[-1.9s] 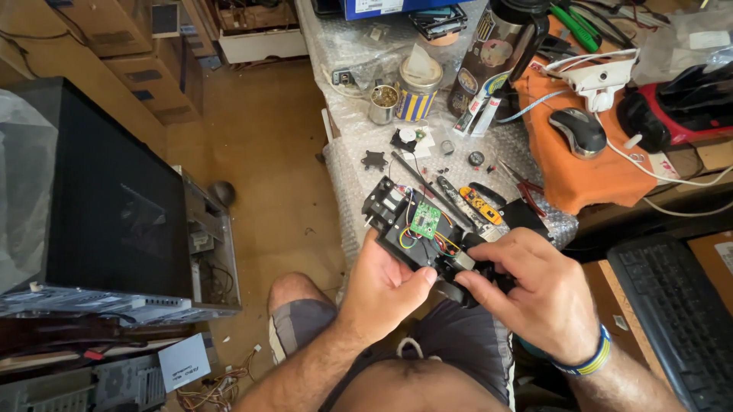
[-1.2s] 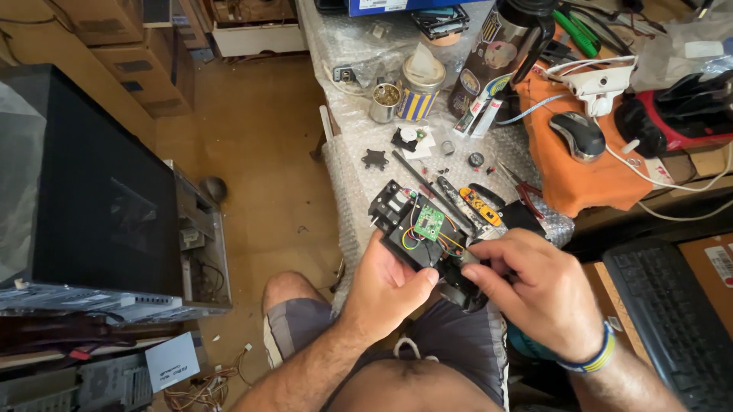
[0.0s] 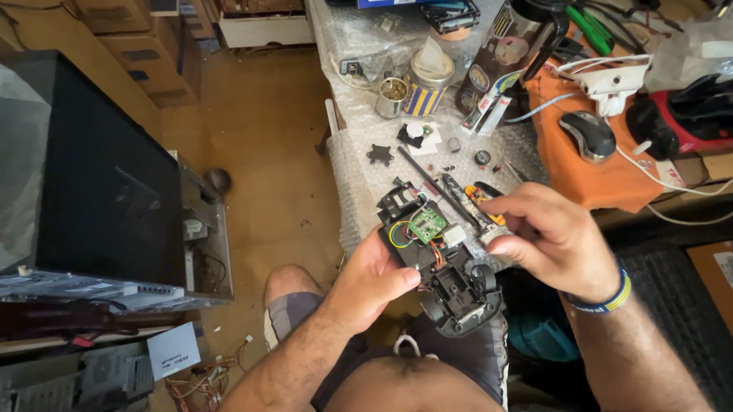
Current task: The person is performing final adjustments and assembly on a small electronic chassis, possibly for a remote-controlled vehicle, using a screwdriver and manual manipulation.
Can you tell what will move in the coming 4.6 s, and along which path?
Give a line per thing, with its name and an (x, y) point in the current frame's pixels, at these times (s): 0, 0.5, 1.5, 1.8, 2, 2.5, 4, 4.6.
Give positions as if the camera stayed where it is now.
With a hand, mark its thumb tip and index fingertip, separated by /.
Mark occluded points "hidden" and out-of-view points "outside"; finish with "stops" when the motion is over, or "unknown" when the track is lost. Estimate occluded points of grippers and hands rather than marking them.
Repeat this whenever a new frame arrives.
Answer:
black toy car chassis with green circuit board: (438, 259) (412, 238) (408, 246) (408, 234) (393, 223) (396, 237) (392, 244) (385, 250)
toy car wheel with silver spokes: (484, 279) (458, 260) (454, 245) (451, 232) (437, 220) (437, 239) (437, 215) (437, 215)
black toy car wheel: (432, 308) (415, 289) (433, 292) hidden hidden hidden hidden hidden
left hand: (419, 275)/(424, 226) (404, 253)/(402, 210) (419, 270)/(392, 225) (420, 255)/(395, 214) (403, 249)/(374, 209) (403, 259)/(380, 225) (392, 266)/(382, 237) (378, 261)/(375, 224)
right hand: (494, 249)/(484, 210) (475, 281)/(458, 266) (461, 281)/(452, 281) (470, 269)/(445, 267) (499, 256)/(463, 245) (481, 251)/(456, 236) (445, 222)/(450, 211) (426, 296)/(420, 287)

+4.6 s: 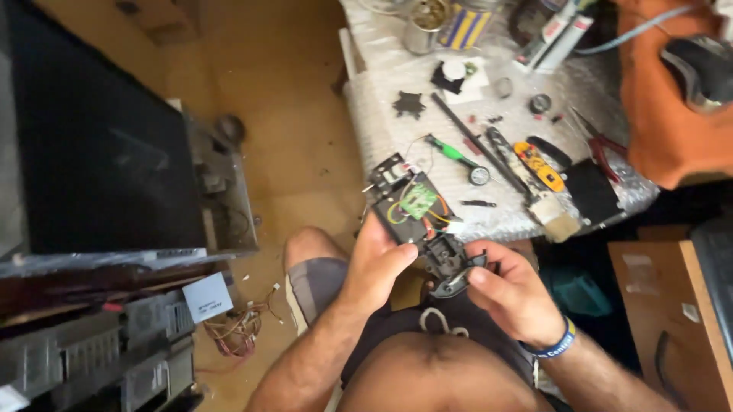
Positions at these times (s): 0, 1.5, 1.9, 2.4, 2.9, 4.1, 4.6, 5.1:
black toy car chassis with green circuit board: (425, 222) (433, 222) (430, 223) (431, 223) (444, 213) (463, 212) stops
left hand: (417, 243)/(413, 193) (450, 244)/(428, 215) (448, 244)/(426, 216) (447, 247)/(424, 222) (451, 239)/(432, 210) (462, 242)/(469, 192) (463, 243)/(467, 190) (463, 238)/(456, 191)
right hand: (473, 273)/(465, 259) (499, 261)/(493, 245) (492, 260)/(491, 242) (492, 261)/(493, 249) (493, 271)/(499, 265) (495, 280)/(491, 272) (502, 279)/(495, 268) (540, 282)/(533, 262)

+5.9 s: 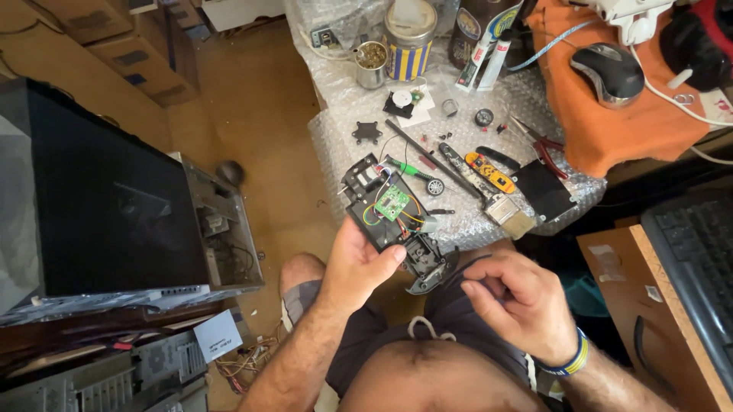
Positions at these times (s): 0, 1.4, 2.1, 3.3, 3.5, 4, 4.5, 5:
black toy car chassis with green circuit board: (396, 222) (393, 231) (385, 228) (373, 216) (373, 216) (372, 216) (368, 218) (375, 215)
left hand: (402, 250)/(388, 207) (417, 250)/(408, 217) (404, 248)/(397, 217) (390, 229)/(381, 205) (392, 229)/(383, 206) (395, 226)/(385, 202) (391, 226)/(381, 207) (384, 230)/(361, 210)
right hand: (467, 284)/(470, 279) (424, 269)/(423, 261) (413, 262)/(411, 255) (408, 244)/(405, 234) (407, 244)/(404, 236) (406, 243)/(404, 234) (408, 240)/(405, 234) (459, 215)/(458, 212)

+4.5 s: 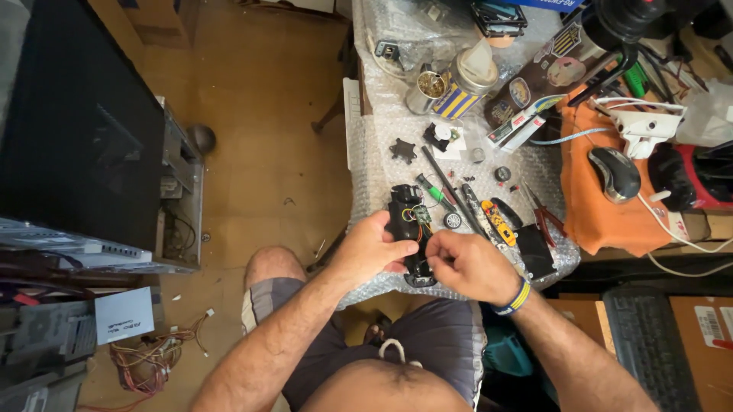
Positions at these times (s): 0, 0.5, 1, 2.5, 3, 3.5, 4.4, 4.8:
black toy car chassis with green circuit board: (411, 232) (417, 231) (450, 229) stops
tiny metal spring: hidden hidden (496, 271) (503, 289) (505, 292) (502, 291) (501, 283) (490, 282)
left hand: (419, 246)/(408, 225) (409, 248)/(386, 222) (416, 244)/(410, 230) (486, 293)/(489, 301) (491, 294)/(491, 309) (489, 292)/(488, 315) (496, 288)/(515, 280) (491, 286)/(490, 286)
right hand: (431, 263)/(429, 257) (486, 254)/(486, 251) (494, 267)/(500, 259) (494, 292)/(510, 282) (495, 293)/(525, 289) (489, 293)/(518, 287) (486, 286)/(506, 277) (483, 288)/(506, 269)

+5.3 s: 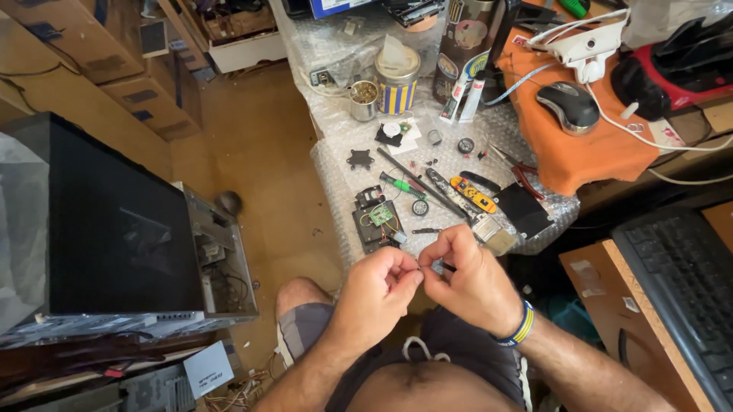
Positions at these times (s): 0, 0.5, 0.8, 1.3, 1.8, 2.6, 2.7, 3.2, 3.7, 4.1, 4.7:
left hand: (417, 273)/(416, 275) (415, 272)/(412, 273) (419, 263)/(412, 263) (410, 259)/(411, 262) (400, 257)/(402, 261) (410, 261)/(409, 264) (410, 260)/(410, 263) (410, 265)/(410, 265) (410, 269)/(407, 271) (409, 272)/(407, 275) (409, 278)/(406, 278)
right hand: (428, 275)/(442, 253) (428, 274)/(438, 253) (426, 270)/(434, 250) (424, 271)/(433, 242) (442, 237)/(439, 226) (424, 272)/(420, 263) (422, 274)/(420, 263) (417, 272)/(416, 274) (419, 271)/(420, 272) (421, 274)/(423, 277) (419, 274)/(423, 280)

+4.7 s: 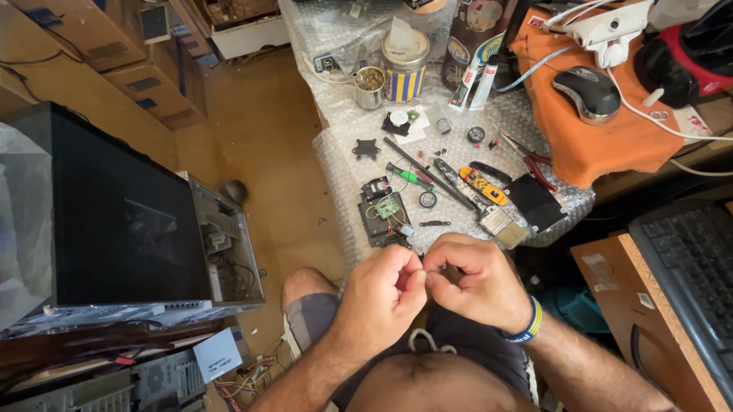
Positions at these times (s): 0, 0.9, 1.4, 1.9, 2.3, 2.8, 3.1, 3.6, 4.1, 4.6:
thin black plastic steering link: (434, 223) (434, 223) (434, 223) (434, 223) (434, 223) (447, 233) (449, 270) (443, 284) (432, 289) (425, 281)
tiny metal spring: (424, 269) (425, 268) hidden hidden hidden (412, 252) hidden hidden hidden hidden
left hand: (416, 275)/(413, 275) (419, 272)/(415, 277) (413, 270)/(411, 270) (401, 248)/(405, 252) (399, 254)/(406, 257) (402, 252)/(406, 255) (401, 252)/(405, 256) (402, 260)/(398, 272) (398, 258)/(402, 262) (398, 256)/(402, 260)
right hand: (426, 271)/(430, 278) (427, 277)/(432, 275) (429, 271)/(431, 266) (437, 261)/(441, 254) (449, 234)/(450, 221) (453, 243)/(456, 243) (464, 272)/(466, 278) (463, 285)/(469, 286) (447, 282)/(458, 291) (443, 280)/(449, 289)

